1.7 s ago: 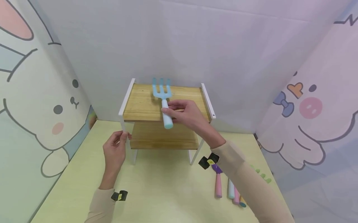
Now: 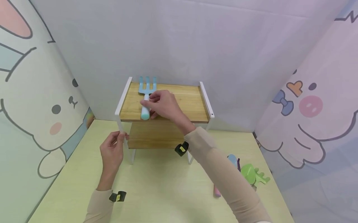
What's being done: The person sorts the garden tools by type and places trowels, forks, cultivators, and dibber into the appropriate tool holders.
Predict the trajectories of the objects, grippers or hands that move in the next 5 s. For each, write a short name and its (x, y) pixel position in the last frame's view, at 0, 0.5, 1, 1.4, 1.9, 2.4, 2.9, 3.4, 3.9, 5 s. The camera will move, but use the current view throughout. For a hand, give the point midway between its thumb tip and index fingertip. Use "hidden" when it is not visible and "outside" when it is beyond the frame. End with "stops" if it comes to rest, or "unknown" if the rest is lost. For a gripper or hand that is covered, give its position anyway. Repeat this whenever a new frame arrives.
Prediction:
right hand: (143, 101) (148, 99) (152, 100) (155, 105) (161, 111) (167, 121) (174, 131) (177, 137) (182, 144) (197, 156)

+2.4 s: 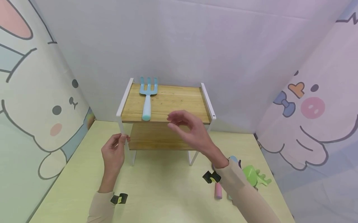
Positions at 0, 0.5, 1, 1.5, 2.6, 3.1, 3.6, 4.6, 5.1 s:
purple square shovel with pink handle: (218, 183) (218, 183) (218, 183) (218, 183) (218, 183) (218, 183) (218, 183) (218, 183) (216, 172)
right hand: (168, 123) (175, 132) (179, 139) (183, 146) (198, 158) (207, 161) (212, 164) (219, 176) (219, 183)

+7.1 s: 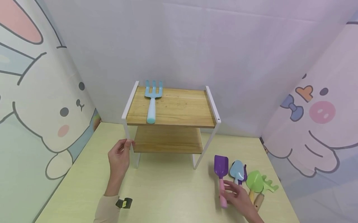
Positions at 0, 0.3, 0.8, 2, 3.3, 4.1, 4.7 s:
purple square shovel with pink handle: (221, 180) (222, 180) (222, 181) (215, 182) (200, 175) (193, 165) (185, 160)
right hand: (224, 190) (224, 190) (224, 191) (216, 194) (202, 187) (194, 177) (187, 171)

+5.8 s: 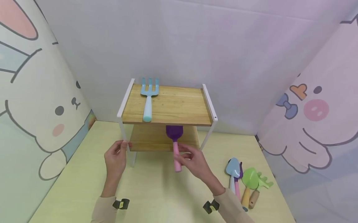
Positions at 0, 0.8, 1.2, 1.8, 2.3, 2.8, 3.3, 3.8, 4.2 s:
purple square shovel with pink handle: (175, 143) (167, 137) (163, 133) (157, 134) (152, 133) stops
right hand: (175, 153) (166, 145) (161, 141) (154, 140) (148, 139) (148, 136) (147, 135) (148, 135) (152, 135)

